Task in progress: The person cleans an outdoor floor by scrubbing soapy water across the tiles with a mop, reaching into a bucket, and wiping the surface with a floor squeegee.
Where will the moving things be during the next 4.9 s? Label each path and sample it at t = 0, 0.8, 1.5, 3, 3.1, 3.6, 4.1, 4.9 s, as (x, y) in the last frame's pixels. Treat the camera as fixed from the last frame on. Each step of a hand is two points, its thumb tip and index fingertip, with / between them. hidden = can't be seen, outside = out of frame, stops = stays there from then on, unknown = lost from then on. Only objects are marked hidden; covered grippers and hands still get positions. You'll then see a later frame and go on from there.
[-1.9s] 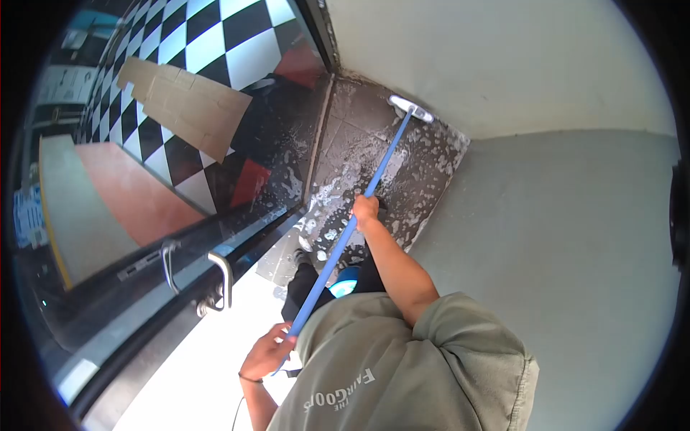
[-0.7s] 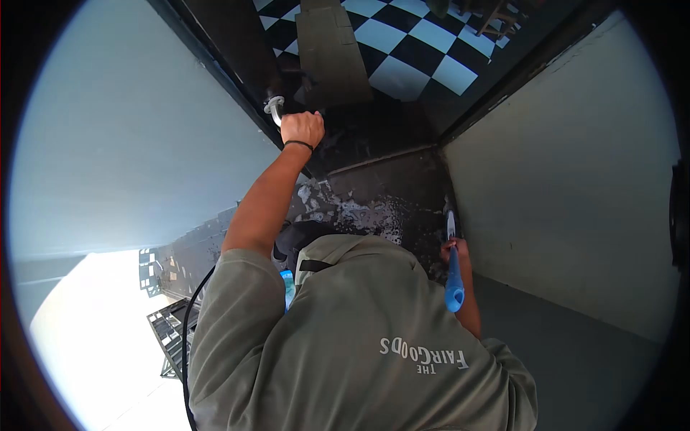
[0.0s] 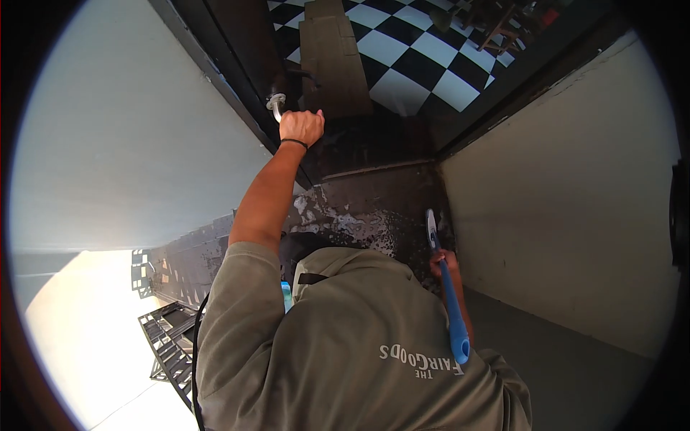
blue long-handled scrub brush: (443, 265) (446, 265) (471, 177) (465, 145) (468, 146) (465, 145) (462, 153) (460, 144)
black-framed glass door with metal handle: (377, 70) (382, 99) stops
left hand: (320, 115)/(308, 129) (433, 207)/(432, 175) (496, 176)/(476, 174) (468, 92)/(448, 98) (481, 101)/(461, 108) (484, 114)/(462, 124) (478, 120)/(463, 132) (457, 92)/(440, 101)
right hand: (439, 249)/(441, 253) (452, 247)/(453, 252) (449, 186)/(450, 186) (435, 163)/(436, 163) (440, 165)/(440, 165) (433, 164)/(438, 165) (431, 174)/(433, 175) (431, 161)/(435, 164)

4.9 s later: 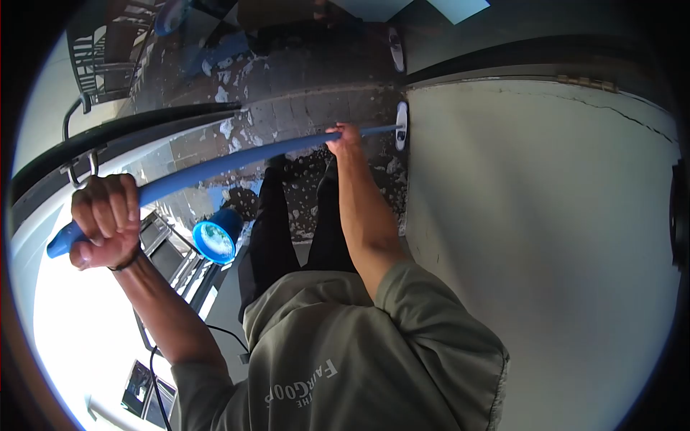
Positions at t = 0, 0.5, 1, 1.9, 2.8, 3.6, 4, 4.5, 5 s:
blue long-handled scrub brush: (332, 136) (333, 133) (337, 133) (355, 145) (362, 212) (362, 225) (370, 236) (365, 224) (368, 212)
left hand: (84, 254)/(97, 240) (95, 269)/(101, 256) (105, 261)/(107, 247) (106, 292)/(104, 267) (184, 299)/(172, 265) (192, 287)/(181, 256) (239, 294)/(220, 262) (206, 255)/(196, 231) (162, 289)/(149, 259)
right hand: (336, 118)/(343, 123) (337, 118)/(345, 123) (341, 118)/(349, 125) (349, 119)/(358, 126) (362, 187)/(363, 191) (361, 192)/(362, 198) (367, 204)/(369, 206) (362, 192)/(364, 195) (362, 175)/(363, 176)

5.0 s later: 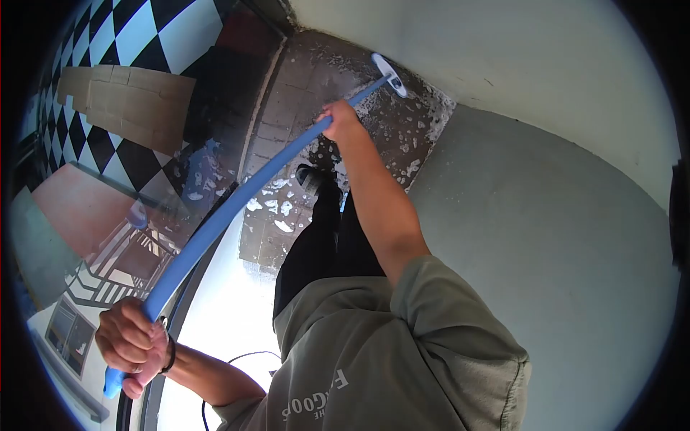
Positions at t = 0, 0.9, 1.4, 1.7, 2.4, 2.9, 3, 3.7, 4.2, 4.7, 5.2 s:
blue long-handled scrub brush: (323, 124) (430, 190) (501, 203) (482, 176) (514, 281) (520, 282) (516, 278) (592, 218) (541, 287) (552, 248) (526, 300)
left hand: (137, 384)/(138, 368) outside/(252, 421) outside unknown
right hand: (328, 105)/(328, 105) (405, 137)/(405, 138) (447, 145)/(448, 146) (428, 133)/(427, 133) (471, 183)/(468, 186) (499, 224)/(498, 224) (492, 216)/(491, 210) (559, 151)/(551, 149) (519, 217)/(515, 215) (538, 174)/(535, 172) (514, 230)/(509, 229)

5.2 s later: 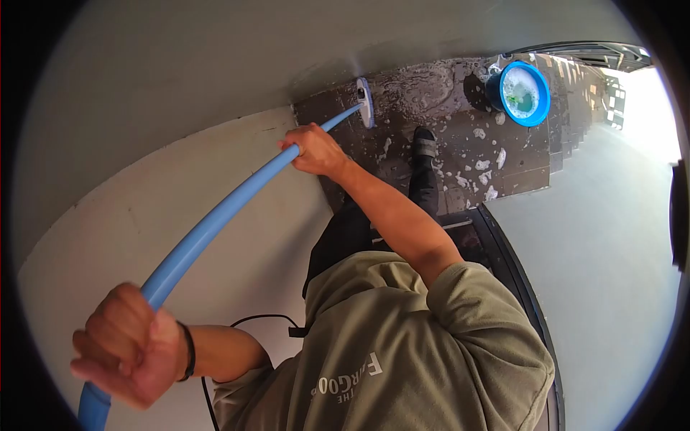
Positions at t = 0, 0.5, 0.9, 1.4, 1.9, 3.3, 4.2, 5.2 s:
blue long-handled scrub brush: (290, 153) (248, 157) (233, 187) (241, 177) (245, 193) (258, 191) (659, 208) hidden
left hand: (81, 370)/(122, 369) (110, 282)/(143, 286) (105, 360)/(128, 362) (119, 327)/(142, 324) (117, 354)/(137, 358) (119, 331)/(145, 334) unknown
right hand: (287, 146)/(292, 148) (251, 159)/(258, 159) (256, 176)/(263, 176) (257, 169)/(261, 170) (249, 181)/(257, 177) (271, 177)/(274, 166) (592, 140)/(590, 131) unknown

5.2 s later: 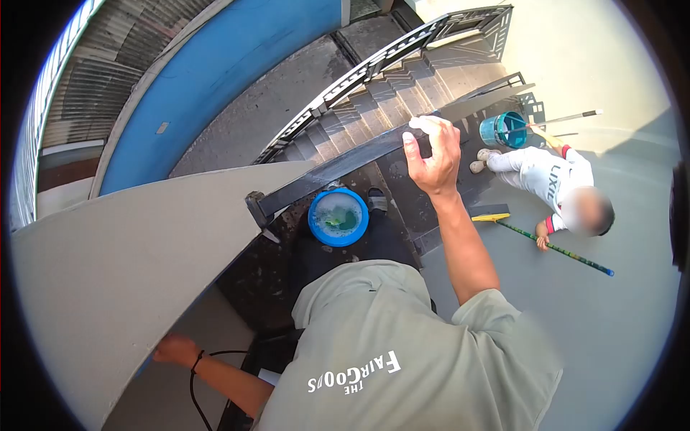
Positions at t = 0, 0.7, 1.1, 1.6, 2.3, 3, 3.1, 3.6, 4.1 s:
blue long-handled scrub brush: (147, 364) hidden hidden (344, 151) (437, 96) (445, 70) (446, 70) (449, 72) (497, 88)
left hand: (143, 329)/(159, 335) (178, 308)/(192, 306) (209, 182)/(225, 186) (289, 178)/(311, 185) (421, 78)/(432, 90) (438, 51)/(438, 58) (441, 52)/(440, 58) (447, 53)/(446, 57) (490, 69)/(492, 72)
right hand: (409, 135)/(419, 123) (430, 84)/(432, 70) (440, 36)/(441, 26) (470, 36)/(473, 31) (433, 37)/(417, 36) (429, 51)/(419, 47) (430, 52)/(420, 47) (432, 55)/(422, 50) (462, 65)/(452, 60)

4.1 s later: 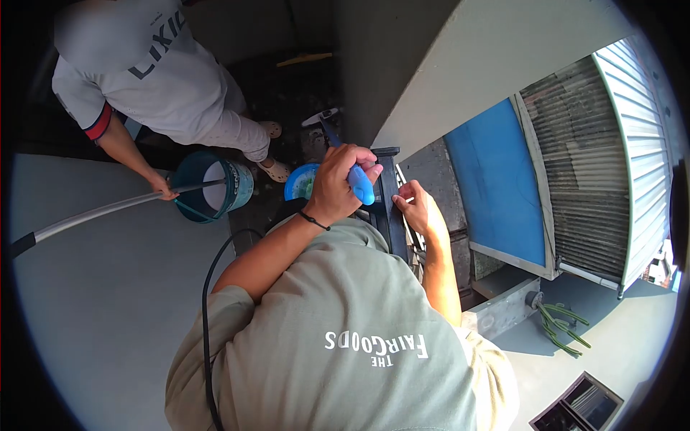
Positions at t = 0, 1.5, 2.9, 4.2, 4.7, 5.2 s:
blue long-handled scrub brush: (347, 164) (272, 164) (240, 186) (343, 254) (318, 210) (307, 195)
left hand: (378, 169)/(371, 160) (252, 138)/(257, 142) (211, 173)/(217, 172) (290, 286)/(297, 273) (265, 242)/(273, 230) (274, 210)/(271, 208)
right hand: (395, 197)/(404, 193) (417, 298)/(417, 302) (418, 299)/(417, 305) (399, 333)/(414, 329) (407, 341)/(417, 328) (407, 344)/(415, 333)

